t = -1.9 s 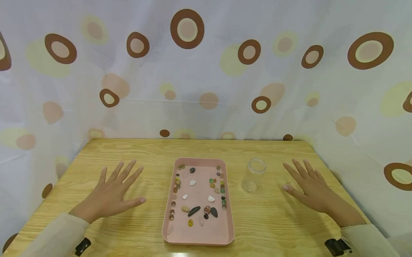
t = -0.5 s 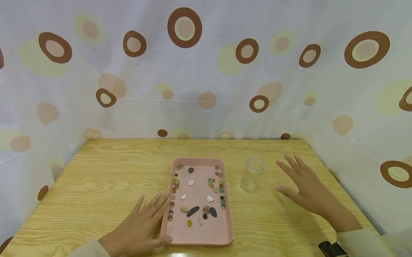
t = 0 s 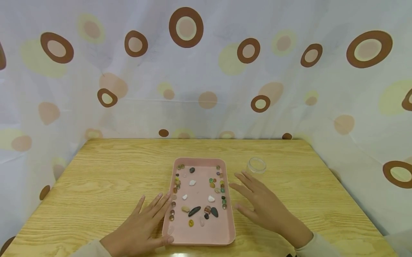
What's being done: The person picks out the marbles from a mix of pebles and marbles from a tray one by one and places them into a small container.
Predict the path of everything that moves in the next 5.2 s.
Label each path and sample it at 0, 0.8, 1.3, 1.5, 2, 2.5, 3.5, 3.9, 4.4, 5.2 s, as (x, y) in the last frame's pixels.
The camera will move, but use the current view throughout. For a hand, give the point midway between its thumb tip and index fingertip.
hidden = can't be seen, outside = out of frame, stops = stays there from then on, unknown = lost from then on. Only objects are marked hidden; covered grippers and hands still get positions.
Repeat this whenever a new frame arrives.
clear greyish marble: (225, 206) (225, 206) hidden hidden hidden hidden (263, 164) (263, 164) (263, 164) hidden
right hand: (236, 192) (227, 204) (229, 200) (230, 200) (231, 199) (232, 196) (267, 164) (267, 164) (266, 164) (231, 184)

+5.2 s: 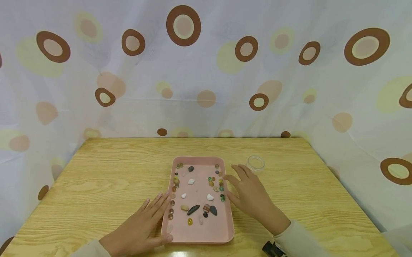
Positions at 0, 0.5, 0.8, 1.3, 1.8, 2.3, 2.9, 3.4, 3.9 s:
green marble: (223, 199) (223, 199) (223, 199) (223, 199) (221, 195) (223, 191) (258, 159) (259, 163) (252, 180)
right hand: (230, 183) (226, 195) (225, 196) (227, 193) (227, 189) (227, 191) (261, 160) (262, 163) (262, 163)

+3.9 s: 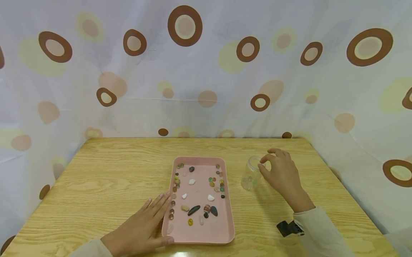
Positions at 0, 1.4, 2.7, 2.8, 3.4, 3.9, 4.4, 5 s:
brownish glass marble: (222, 186) hidden (221, 185) (221, 185) (221, 185) (221, 184) (228, 167) (260, 160)
right hand: (263, 164) (225, 178) (226, 181) (227, 181) (227, 180) (226, 182) (233, 167) (263, 161)

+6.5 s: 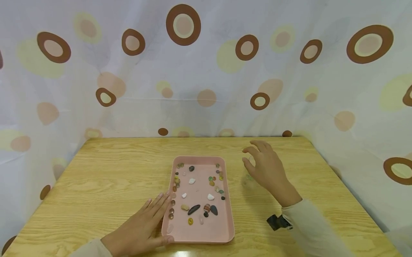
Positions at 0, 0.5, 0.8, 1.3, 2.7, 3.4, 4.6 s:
light green marble: (210, 178) (210, 178) (210, 178) (210, 178) (210, 179) (221, 168) (261, 161)
right hand: (247, 155) (226, 164) (218, 171) (216, 174) (216, 178) (225, 168) (263, 161)

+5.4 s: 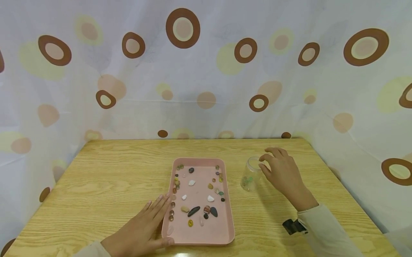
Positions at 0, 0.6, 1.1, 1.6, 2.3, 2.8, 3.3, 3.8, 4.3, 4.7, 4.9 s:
yellow marble: (221, 180) (221, 180) (221, 180) (220, 179) (220, 179) (220, 179) (220, 179) (219, 178) (220, 172) (236, 160) (247, 159)
right hand: (262, 162) (252, 161) (226, 168) (223, 173) (224, 175) (224, 173) (225, 173) (225, 173) (224, 169) (239, 160) (251, 159)

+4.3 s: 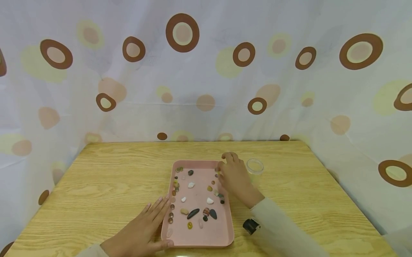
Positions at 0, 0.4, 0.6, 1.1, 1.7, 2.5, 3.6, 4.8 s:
yellow marble: (219, 173) (235, 161) (246, 161) (257, 164) (248, 187) hidden hidden hidden
right hand: (223, 171) (238, 162) (250, 161) (260, 163) (260, 164) (255, 161) (221, 167) (220, 168)

